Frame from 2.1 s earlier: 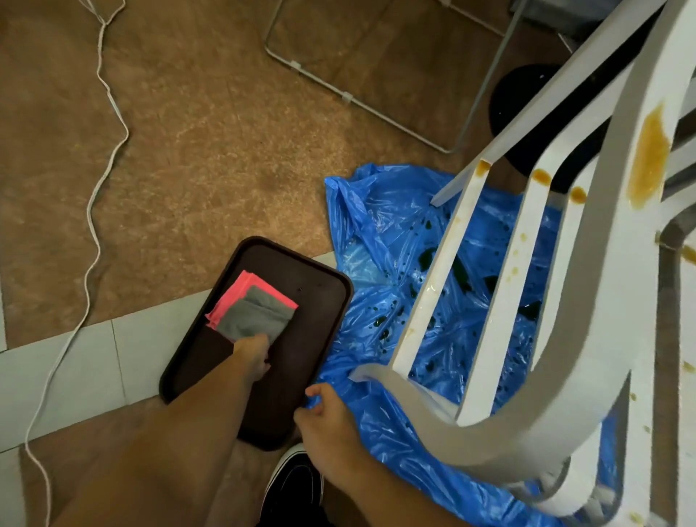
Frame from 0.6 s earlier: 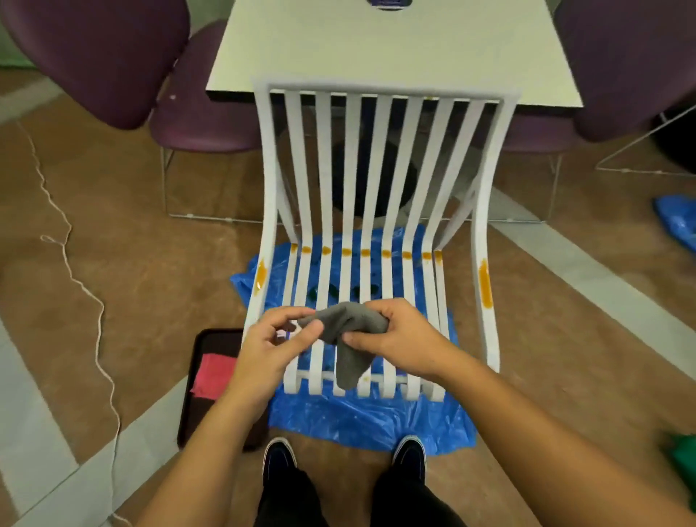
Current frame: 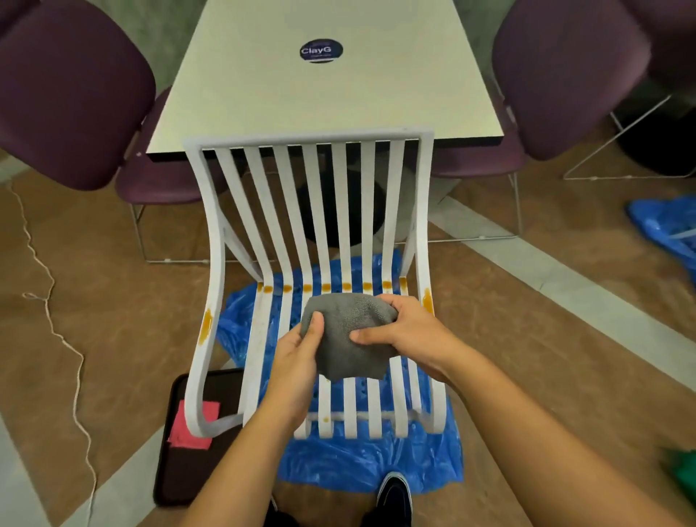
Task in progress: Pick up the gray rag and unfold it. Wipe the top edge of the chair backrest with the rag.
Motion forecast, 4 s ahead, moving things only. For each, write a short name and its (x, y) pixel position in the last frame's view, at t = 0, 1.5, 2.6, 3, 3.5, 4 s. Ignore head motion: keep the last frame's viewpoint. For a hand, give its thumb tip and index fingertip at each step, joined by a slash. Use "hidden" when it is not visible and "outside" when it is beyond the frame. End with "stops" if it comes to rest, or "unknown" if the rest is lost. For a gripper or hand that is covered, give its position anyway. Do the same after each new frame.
gray rag: (348, 334) (289, 219) (277, 131) (218, 135) (218, 258) (216, 236)
left hand: (319, 312)/(335, 310) (267, 192)/(269, 212) (199, 126)/(213, 142) (170, 123)/(179, 124) (206, 142)/(212, 131) (205, 130)/(216, 134)
right hand: (351, 333)/(352, 308) (303, 199)/(298, 204) (254, 130)/(266, 136) (186, 170)/(178, 136) (206, 290)/(214, 284) (215, 260)/(220, 259)

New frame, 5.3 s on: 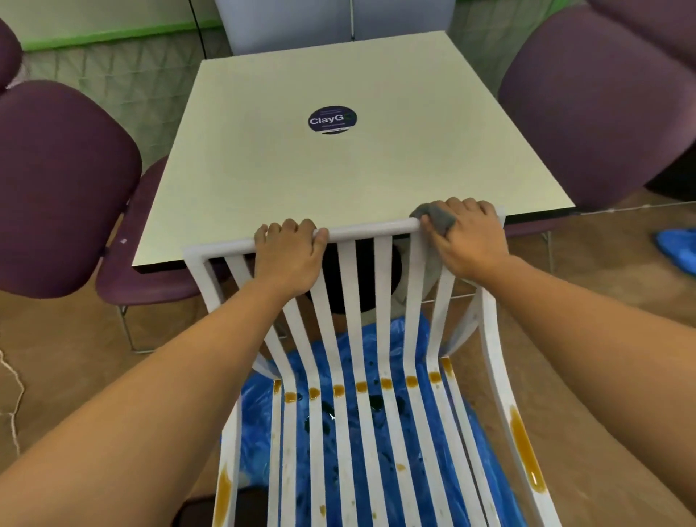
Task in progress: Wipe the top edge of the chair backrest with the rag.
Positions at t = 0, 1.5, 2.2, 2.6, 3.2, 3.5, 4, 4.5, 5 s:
gray rag: (437, 217) (434, 251) (301, 298) (315, 362) (415, 322) (379, 301) (349, 387) (329, 335) (324, 427)
left hand: (320, 231)/(311, 236) (218, 329)/(185, 327) (213, 341)/(229, 343) (213, 339)/(230, 346) (212, 339)/(227, 344) (212, 339)/(227, 345) (215, 339)/(230, 349) (215, 338)/(230, 354) (229, 366)/(234, 369)
right hand: (428, 216)/(434, 211) (407, 232)/(449, 230) (269, 320)/(271, 286) (305, 387)/(291, 357) (419, 313)/(406, 321) (354, 295)/(396, 285) (357, 356)/(360, 373) (331, 312)/(331, 318) (331, 391)/(328, 406)

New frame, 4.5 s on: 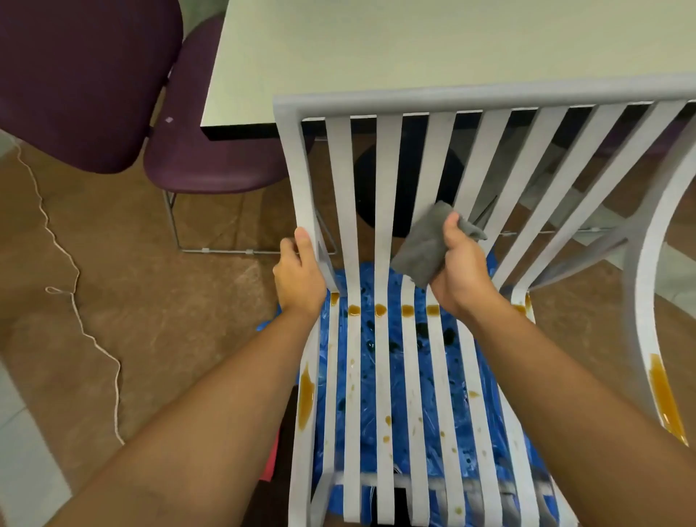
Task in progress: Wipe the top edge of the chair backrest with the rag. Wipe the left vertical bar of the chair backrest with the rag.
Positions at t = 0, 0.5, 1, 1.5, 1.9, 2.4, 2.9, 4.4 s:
gray rag: (432, 244) (419, 345) (478, 389) (472, 379) (346, 297) (300, 264) (311, 326) (304, 196)
left hand: (297, 231)/(309, 253) (313, 265)/(315, 270) (348, 358)/(359, 353) (267, 476)/(276, 469) (276, 460)/(309, 497) (269, 476)/(306, 499) (283, 451)/(308, 474) (279, 426)/(310, 462)
right hand: (446, 215)/(433, 226) (435, 308)/(421, 324) (501, 345)/(471, 358) (480, 348)/(461, 355) (347, 280)/(344, 281) (301, 302)/(300, 249) (310, 350)/(295, 315) (304, 232)/(284, 192)

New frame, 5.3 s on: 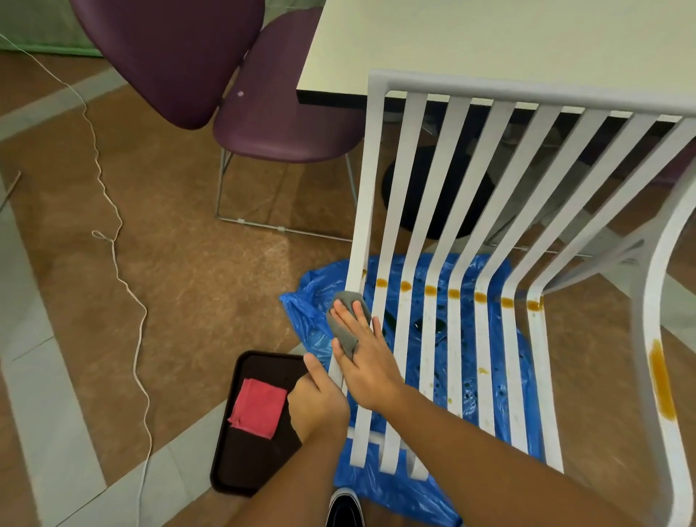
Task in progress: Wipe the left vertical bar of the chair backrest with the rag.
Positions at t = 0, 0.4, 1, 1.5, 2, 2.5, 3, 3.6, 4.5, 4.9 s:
gray rag: (349, 319) (358, 256) (350, 307) (337, 330) (321, 430) (344, 300) (330, 383) (345, 322) (337, 382) (341, 356)
left hand: (305, 356)/(336, 388) (304, 358)/(334, 394) (302, 357)/(335, 394) (287, 363)/(318, 364) (290, 317)/(301, 321) (312, 376)/(346, 389) (292, 387)/(328, 386) (311, 367)/(339, 375) (307, 415)/(337, 423) (289, 402)/(318, 414)
right hand: (334, 339)/(333, 305) (347, 276)/(346, 245) (338, 321)/(335, 292) (309, 352)/(313, 332) (295, 484)/(298, 448) (328, 316)/(339, 282) (297, 407)/(331, 356) (325, 339)/(337, 295) (338, 359)/(316, 381) (340, 340)/(326, 365)

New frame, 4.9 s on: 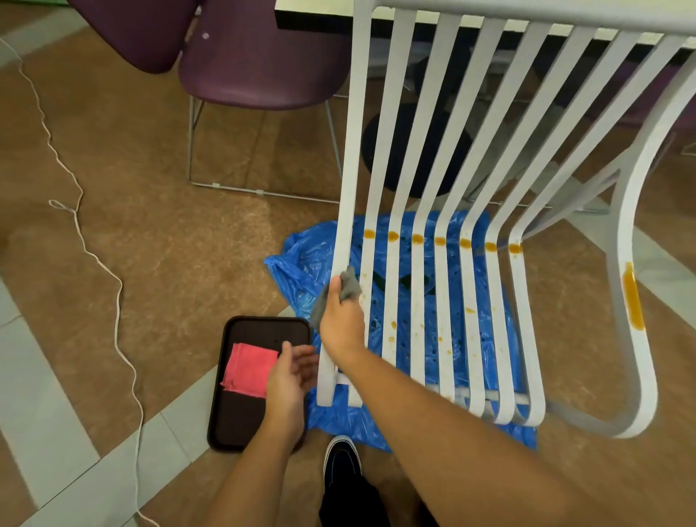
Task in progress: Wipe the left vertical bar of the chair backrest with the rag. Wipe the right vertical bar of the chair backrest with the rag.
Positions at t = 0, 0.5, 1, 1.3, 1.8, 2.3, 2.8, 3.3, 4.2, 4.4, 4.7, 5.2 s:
gray rag: (337, 294) (341, 317) (325, 314) (326, 430) (502, 429) (607, 366) (639, 390) (606, 342) (657, 252) (661, 245) outside (635, 187)
left hand: (288, 342)/(318, 352) (295, 341)/(322, 347) (279, 361)/(319, 362) (291, 343)/(309, 345) (338, 360)/(331, 346) (364, 348)/(325, 322) (624, 326)/(636, 361) (615, 318)/(594, 312) (666, 261)/(658, 249) (656, 242)/(651, 222) outside/(693, 78) (639, 212)/(656, 178)
right hand: (336, 277)/(322, 306) (326, 309)/(319, 312) (304, 345)/(311, 305) (311, 448)/(299, 419) (499, 424)/(481, 421) (615, 347)/(586, 347) (651, 369)/(631, 360) (645, 386)/(660, 368) (619, 379)/(621, 386) (615, 375)/(627, 383) (615, 373)/(633, 382) (613, 371)/(620, 380)

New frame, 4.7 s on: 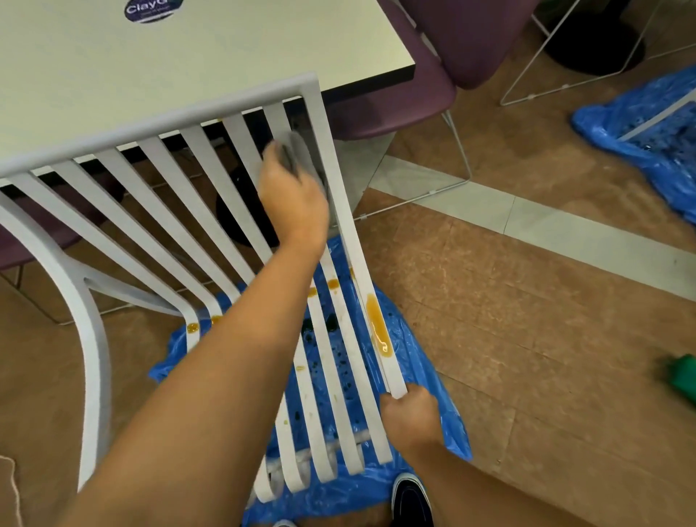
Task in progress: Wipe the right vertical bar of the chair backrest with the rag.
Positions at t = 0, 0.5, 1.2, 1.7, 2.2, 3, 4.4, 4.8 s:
gray rag: (299, 161) (343, 218) (371, 307) (365, 277) (369, 288) (388, 360) (393, 373) (389, 351)
left hand: (293, 158)/(279, 140) (357, 238)/(356, 203) (376, 316)/(375, 287) (373, 291)/(381, 266) (375, 301)/(384, 276) (395, 373)/(406, 346) (407, 376)/(367, 345) (382, 367)/(380, 353)
right hand: (390, 399)/(393, 408) (388, 397)/(388, 408) (388, 398)/(390, 408) (388, 398)/(388, 405) (387, 399)/(388, 405) (390, 385)/(419, 357) (406, 386)/(404, 374) (383, 364)/(401, 367)

